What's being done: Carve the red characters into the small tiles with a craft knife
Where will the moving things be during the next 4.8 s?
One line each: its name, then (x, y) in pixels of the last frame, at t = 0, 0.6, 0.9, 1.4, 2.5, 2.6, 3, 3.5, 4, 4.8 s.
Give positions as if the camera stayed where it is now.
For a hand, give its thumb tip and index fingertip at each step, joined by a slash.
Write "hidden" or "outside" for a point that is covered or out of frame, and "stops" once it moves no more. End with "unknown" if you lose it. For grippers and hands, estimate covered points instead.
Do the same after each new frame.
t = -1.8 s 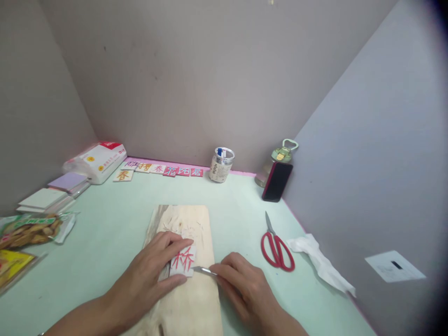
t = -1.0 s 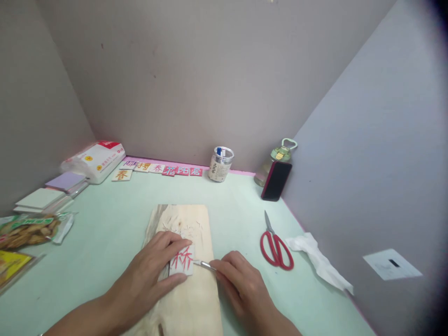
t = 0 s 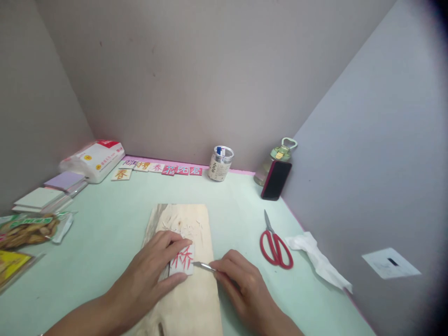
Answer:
white tile with red 桥 character: (182, 259) (182, 261) (182, 260) (182, 260) (184, 261) (184, 263) (184, 263) (184, 262) (184, 262) (179, 270)
silver craft knife: (208, 267) (207, 266) (206, 265) (207, 265) (211, 269) (211, 269) (212, 271) (214, 272) (212, 275) (203, 282)
left hand: (181, 267)/(193, 247) (182, 267)/(193, 249) (182, 267)/(193, 248) (182, 266)/(193, 248) (183, 270)/(195, 247) (183, 270)/(195, 247) (182, 270)/(195, 248) (182, 271)/(196, 247) (182, 271)/(194, 246) (169, 283)/(189, 251)
right hand: (221, 270)/(207, 272) (220, 269)/(208, 268) (223, 270)/(210, 266) (224, 268)/(213, 264) (225, 271)/(214, 270) (227, 272)/(214, 271) (228, 275)/(216, 277) (227, 274)/(216, 274) (220, 280)/(211, 280) (219, 294)/(207, 293)

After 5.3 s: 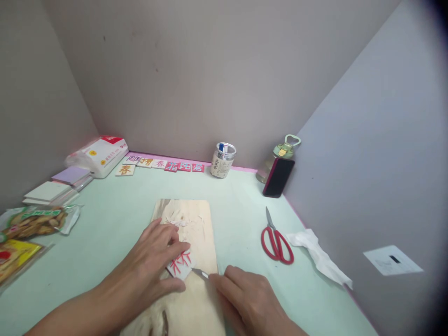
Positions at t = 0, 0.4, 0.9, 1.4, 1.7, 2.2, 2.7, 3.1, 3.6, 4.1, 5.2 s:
left hand: (177, 278)/(190, 252) (177, 277)/(190, 252) (181, 276)/(190, 252) (185, 274)/(188, 256) stops
right hand: (223, 288)/(213, 293) (222, 287)/(209, 286) (226, 288)/(215, 289) (223, 289)/(213, 292) (223, 287)/(214, 294) (225, 286)/(214, 287) (223, 287)/(213, 287) (224, 290)/(213, 287) (220, 289)/(212, 286) (222, 290)/(210, 280) (218, 284)/(204, 289)

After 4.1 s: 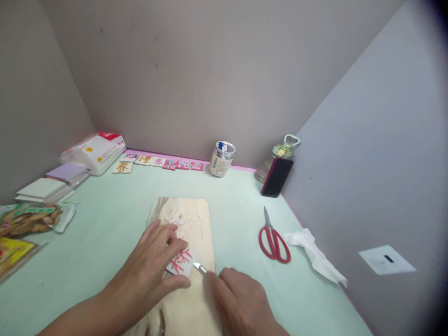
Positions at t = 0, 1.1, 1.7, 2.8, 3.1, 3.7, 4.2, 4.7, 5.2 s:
right hand: (220, 289)/(208, 279) (216, 284)/(201, 288) (205, 290)/(200, 283) (222, 284)/(209, 287) (225, 291)/(210, 295) (224, 291)/(212, 293) (220, 290)/(208, 283) (219, 288)/(208, 282) (222, 289)/(211, 292)

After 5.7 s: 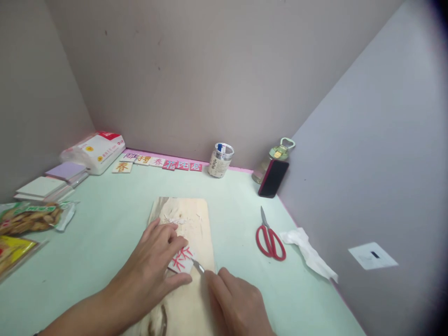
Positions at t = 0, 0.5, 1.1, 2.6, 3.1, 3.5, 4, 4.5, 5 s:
white tile with red 桥 character: (181, 259) (181, 259) (181, 259) (177, 240) (186, 282) (185, 289) (181, 280) stops
silver craft knife: (201, 269) (202, 268) (201, 268) (217, 259) (222, 251) (224, 249) (221, 253) stops
left hand: (182, 270)/(186, 251) (183, 270)/(186, 251) (182, 269)/(186, 251) (171, 250)/(183, 218) (176, 287)/(198, 274) (170, 295)/(198, 282) (167, 276)/(196, 250) (157, 285)/(197, 271) (164, 278)/(191, 270)
right hand: (219, 282)/(208, 280) (222, 281)/(210, 284) (221, 283)/(208, 280) (226, 267)/(217, 263) (228, 258)/(222, 257) (230, 257)/(224, 255) (228, 262)/(221, 259) stops

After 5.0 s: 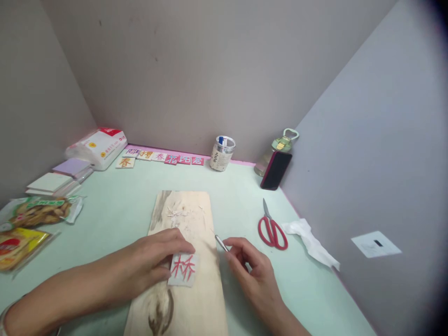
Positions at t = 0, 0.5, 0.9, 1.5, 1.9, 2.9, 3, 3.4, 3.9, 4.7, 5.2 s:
white tile with red 桥 character: (183, 269) (182, 258) (180, 255) (181, 257) stops
silver craft knife: (223, 245) (198, 271) (193, 275) (195, 273) (194, 270) (201, 270) (201, 270) (199, 272) (199, 271) stops
left hand: (169, 266)/(195, 258) (168, 260)/(190, 236) (166, 260)/(185, 241) (170, 256)/(188, 245) (170, 255)/(190, 247) (166, 262)/(188, 245) stops
right hand: (229, 253)/(223, 249) (215, 284)/(201, 277) (208, 292)/(203, 298) (218, 278)/(201, 272) (216, 271)/(202, 275) (221, 271)/(207, 272) (220, 272)/(207, 270) (216, 274)/(204, 272) (212, 270)/(201, 272) (212, 266)/(201, 270) (217, 264)/(206, 270)

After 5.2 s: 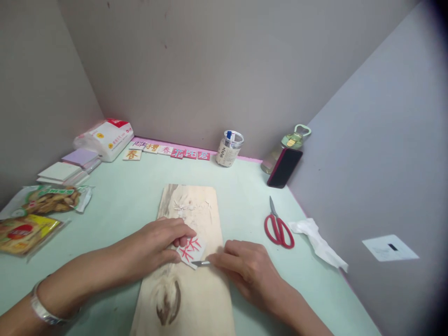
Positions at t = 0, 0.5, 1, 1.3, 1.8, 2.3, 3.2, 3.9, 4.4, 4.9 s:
white tile with red 桥 character: (190, 249) (189, 249) (189, 249) (190, 249) (190, 250) (189, 249) (189, 249) (189, 250) (190, 251) (197, 254)
silver craft knife: (204, 263) (203, 262) (202, 268) (205, 267) (208, 269) (206, 269) (203, 268) (202, 269) (202, 274) (221, 248)
left hand: (175, 253)/(195, 242) (174, 252)/(194, 243) (172, 252)/(194, 240) (176, 254)/(193, 241) (176, 256)/(191, 241) (176, 256)/(190, 242) (177, 255)/(188, 240) (180, 257)/(189, 240) (180, 255)/(189, 240) (190, 258)/(187, 268)
right hand: (223, 259)/(212, 264) (216, 260)/(205, 261) (221, 273)/(209, 275) (224, 271)/(209, 270) (224, 275)/(210, 271) (221, 275)/(208, 273) (218, 271)/(208, 273) (220, 272)/(209, 270) (223, 276)/(209, 276) (228, 252)/(219, 252)

